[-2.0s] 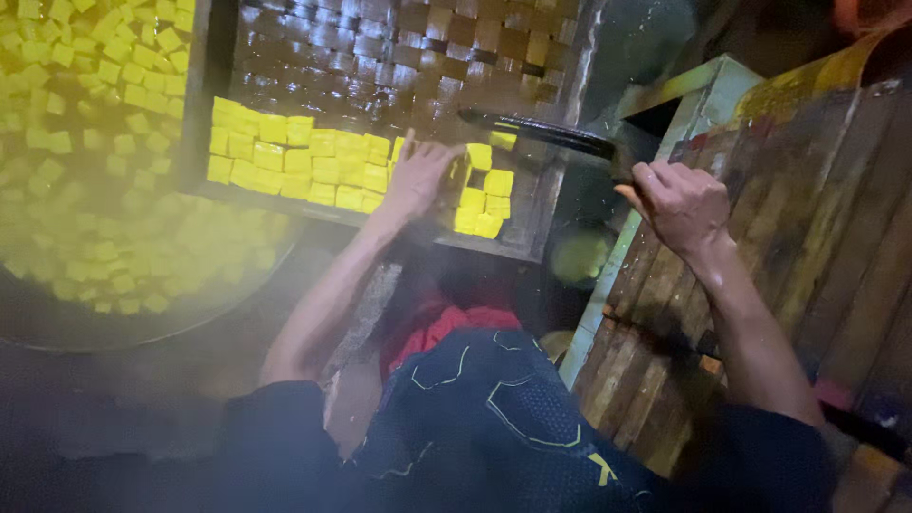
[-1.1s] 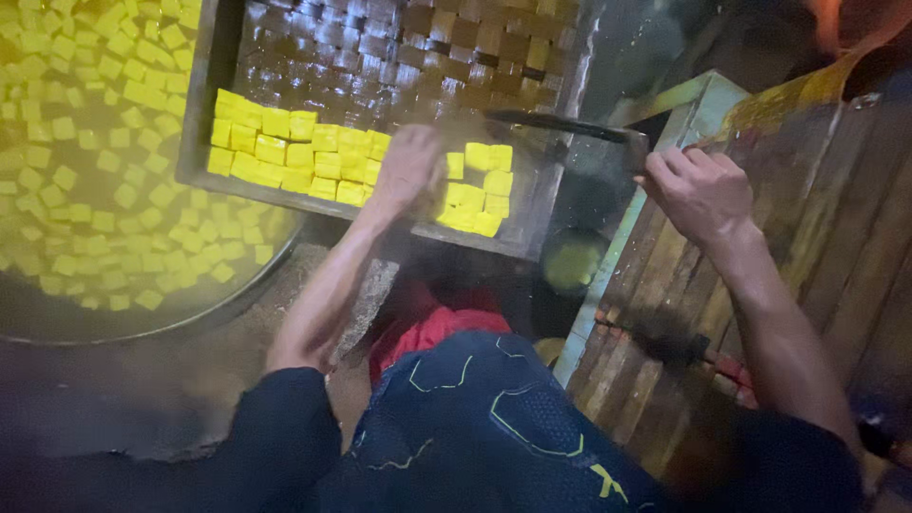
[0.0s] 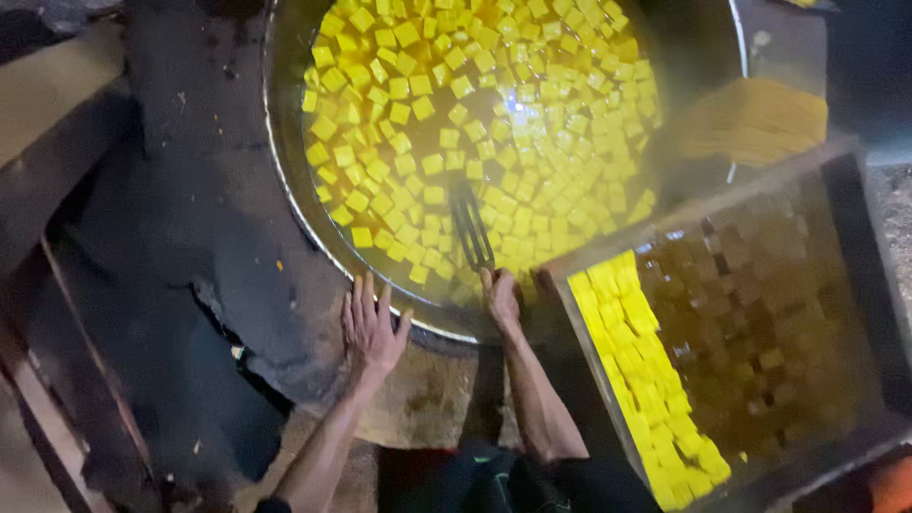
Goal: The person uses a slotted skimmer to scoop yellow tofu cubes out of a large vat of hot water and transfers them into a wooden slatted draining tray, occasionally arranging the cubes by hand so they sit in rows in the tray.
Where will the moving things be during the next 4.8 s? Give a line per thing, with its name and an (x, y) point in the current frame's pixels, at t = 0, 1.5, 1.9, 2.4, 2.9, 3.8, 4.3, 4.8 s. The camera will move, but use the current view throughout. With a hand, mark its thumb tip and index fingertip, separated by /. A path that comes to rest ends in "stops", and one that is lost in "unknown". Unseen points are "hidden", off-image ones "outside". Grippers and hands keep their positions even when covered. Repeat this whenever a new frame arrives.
black slotted skimmer: (475, 235) (667, 327) (669, 348) (647, 244) (457, 198) (484, 180) (489, 42) (699, 354)
scoop of yellow tofu cubes: hidden (659, 285) (650, 307) hidden hidden hidden hidden hidden
scoop of yellow tofu cubes: hidden hidden hidden hidden hidden (483, 150) outside (696, 309)
left hand: (410, 311)/(386, 281) (471, 272)/(468, 249) (649, 273)/(675, 254) (464, 274)/(457, 246) (408, 304)/(377, 265) (405, 322)/(379, 288) (397, 314)/(370, 279) (405, 314)/(392, 288)
right hand: (476, 255)/(492, 263) (687, 391)/(701, 391) (673, 420)/(690, 421) (616, 346)/(611, 336) (460, 212)/(463, 231) (489, 195)/(496, 211) (487, 111)/(490, 119) (710, 439)/(714, 430)

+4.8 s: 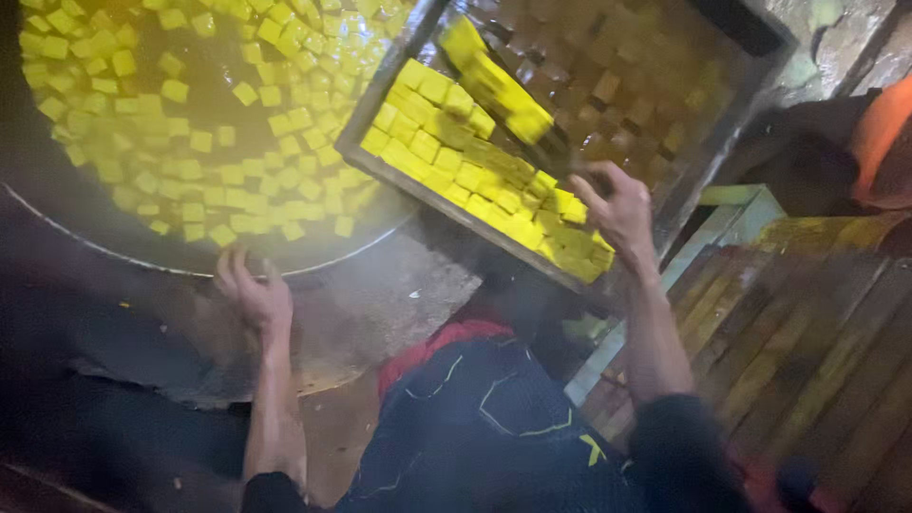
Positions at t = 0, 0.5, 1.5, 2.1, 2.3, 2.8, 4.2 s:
black slotted skimmer: (524, 121) (559, 153) (481, 67) (273, 142) (192, 129) (244, 129) (636, 192)
scoop of yellow tofu cubes: (494, 83) (521, 144) hidden hidden hidden hidden hidden
scoop of yellow tofu cubes: hidden hidden hidden hidden (136, 115) (187, 90) (595, 204)
left hand: (268, 265)/(246, 252) (426, 181)/(417, 161) (281, 210)/(255, 193) (299, 256)/(254, 243) (300, 259)/(261, 247) (300, 277)/(267, 264) (506, 195)/(507, 176)
right hand: (576, 187)/(582, 179) (596, 209)/(611, 201) (510, 182)/(512, 171) (273, 153)/(297, 148) (219, 138)/(239, 136) (325, 188)/(335, 185) (665, 248)/(683, 244)

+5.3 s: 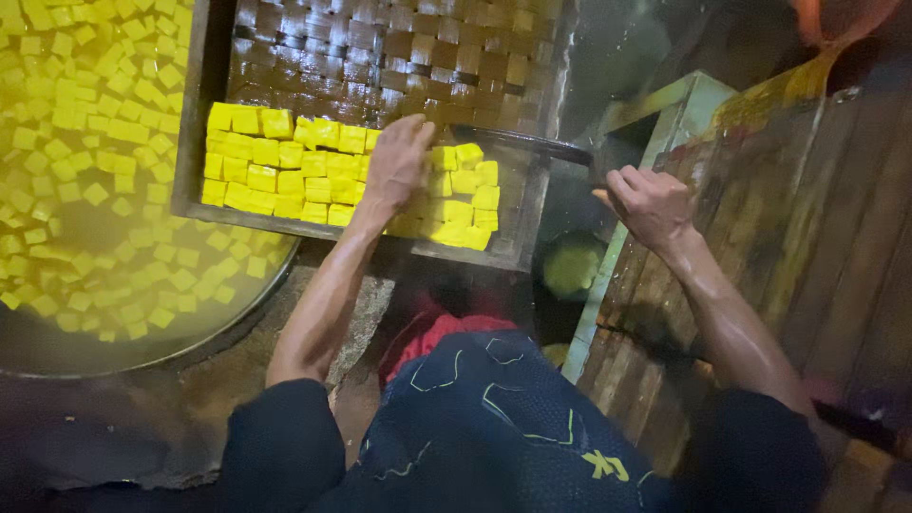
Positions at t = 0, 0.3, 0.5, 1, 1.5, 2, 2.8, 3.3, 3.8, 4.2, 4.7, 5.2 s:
black slotted skimmer: (539, 145) (572, 137) (560, 128) (576, 148) (142, 211) (154, 166) outside (326, 67) (364, 60) (393, 94) (139, 212) (129, 192)
scoop of yellow tofu cubes: hidden hidden hidden hidden hidden hidden outside (259, 49) (258, 76) (270, 86) hidden hidden
left hand: (419, 158)/(431, 129) (351, 190)/(341, 170) (457, 159)/(467, 129) (482, 189)/(491, 173) (173, 319)/(137, 319) (207, 326)/(177, 328) (212, 328)/(190, 330) (148, 323)/(130, 322) (208, 131)/(195, 110) (281, 114)/(280, 98) (189, 323)/(153, 321) (216, 327)/(188, 326)
right hand: (597, 200)/(620, 191) (620, 191)/(643, 183) (603, 190)/(620, 186) (601, 226)/(619, 222) (195, 228)/(225, 236) (151, 181)/(181, 170) (52, 181)/(72, 180) (387, 92)/(404, 76) (422, 98)/(446, 89) (438, 122)/(450, 106) (183, 224)/(213, 228) (134, 204)/(169, 196)

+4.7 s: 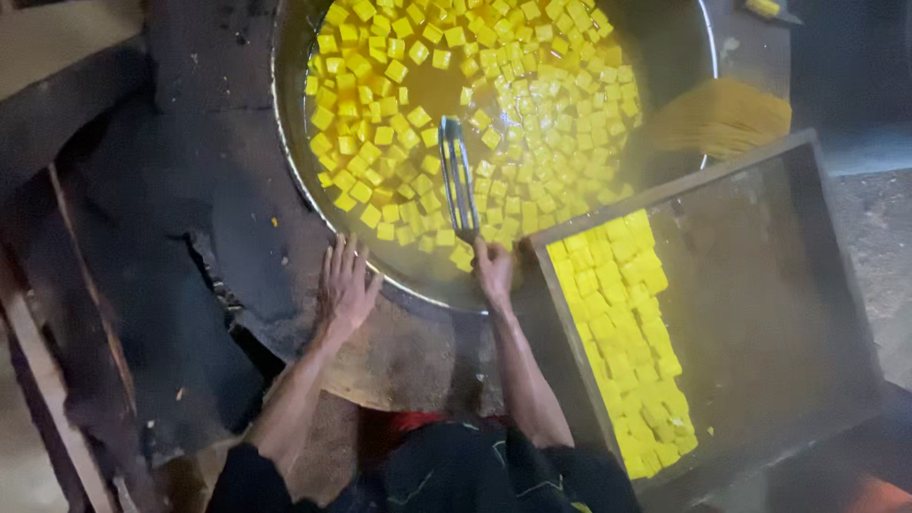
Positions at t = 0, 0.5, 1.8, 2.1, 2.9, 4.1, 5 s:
black slotted skimmer: (460, 188) (450, 149) (684, 365) (694, 348) (756, 425) (679, 314) (437, 138)
scoop of yellow tofu cubes: hidden (447, 123) (682, 335) (658, 325) hidden hidden hidden
left hand: (384, 269)/(364, 236) (388, 288)/(370, 259) (416, 278)/(412, 260) (504, 291)/(508, 277) (662, 406)/(684, 398) (527, 360)/(549, 347) (397, 289)/(378, 261)
right hand: (475, 231)/(474, 244) (446, 161)/(461, 177) (704, 424)/(712, 426) (689, 414)/(705, 422) (715, 483)/(716, 486) (636, 392)/(639, 386) (438, 144)/(449, 152)

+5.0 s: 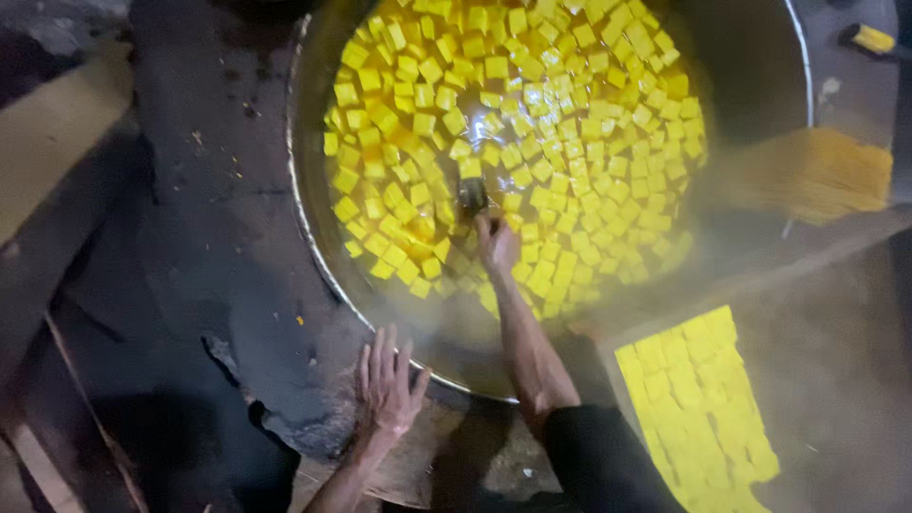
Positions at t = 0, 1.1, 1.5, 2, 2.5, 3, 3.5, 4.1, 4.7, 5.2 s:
black slotted skimmer: (473, 192) (743, 494) outside outside outside outside (643, 351) (471, 247) (584, 141) (753, 386)
scoop of yellow tofu cubes: (470, 165) (745, 450) (725, 475) (720, 472) (723, 479) (725, 480) hidden hidden hidden hidden
scoop of yellow tofu cubes: hidden hidden hidden hidden hidden hidden hidden hidden (601, 93) (749, 345)
left hand: (429, 366)/(407, 332) (400, 352)/(392, 334) (550, 394)/(557, 382) (706, 457)/(727, 448) (713, 471)/(751, 481) (727, 478)/(734, 468) (473, 345)/(460, 326) (436, 375)/(415, 343) (420, 366)/(401, 335) (462, 336)/(456, 314)
right hand: (474, 202)/(486, 206) outside outside outside outside outside (629, 457)/(632, 451) (467, 261)/(475, 277) (566, 215)/(560, 216) (751, 451)/(755, 446)

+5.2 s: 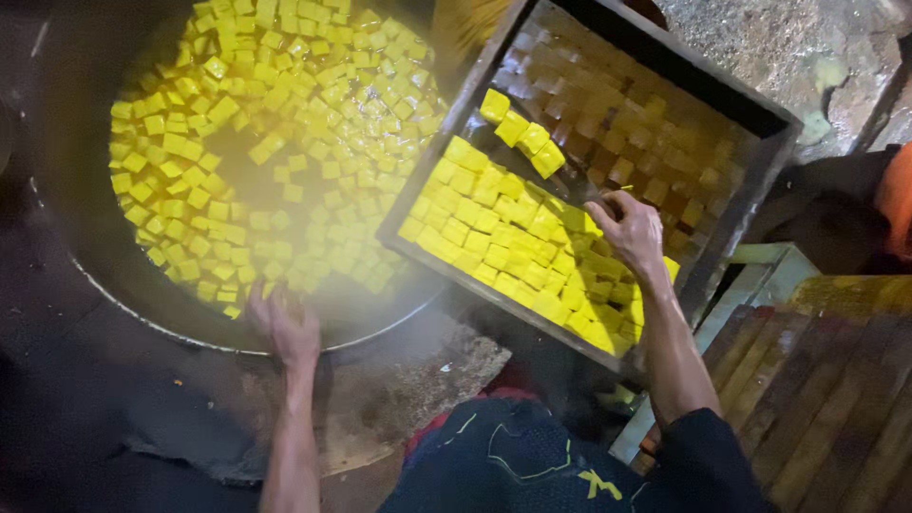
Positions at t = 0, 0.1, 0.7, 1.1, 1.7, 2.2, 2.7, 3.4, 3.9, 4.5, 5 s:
black slotted skimmer: (553, 160) (545, 164) (568, 117) (303, 214) (230, 218) (286, 200) (215, 93) (600, 200) (604, 169) (293, 236) (269, 214)
scoop of yellow tofu cubes: hidden hidden hidden hidden (197, 202) (261, 182) (184, 48) (582, 177) (568, 190) hidden hidden
left hand: (307, 293)/(286, 280) (325, 262)/(307, 245) (468, 155)/(469, 154) (305, 315)/(271, 300) (315, 345)/(281, 332) (316, 351)/(283, 339) (309, 350)/(278, 336) (350, 272)/(335, 255) (496, 206)/(498, 186) (319, 322)/(286, 314) (335, 332)/(309, 325)
right hand: (587, 207)/(599, 202) (583, 208)/(597, 202) (587, 203)/(597, 192) (359, 246)/(372, 253) (253, 230)/(273, 227) (294, 216)/(313, 220) (266, 160)/(275, 163) (652, 241)/(668, 231) (636, 246)/(649, 237) (318, 252)/(343, 257) (293, 237)/(310, 243)

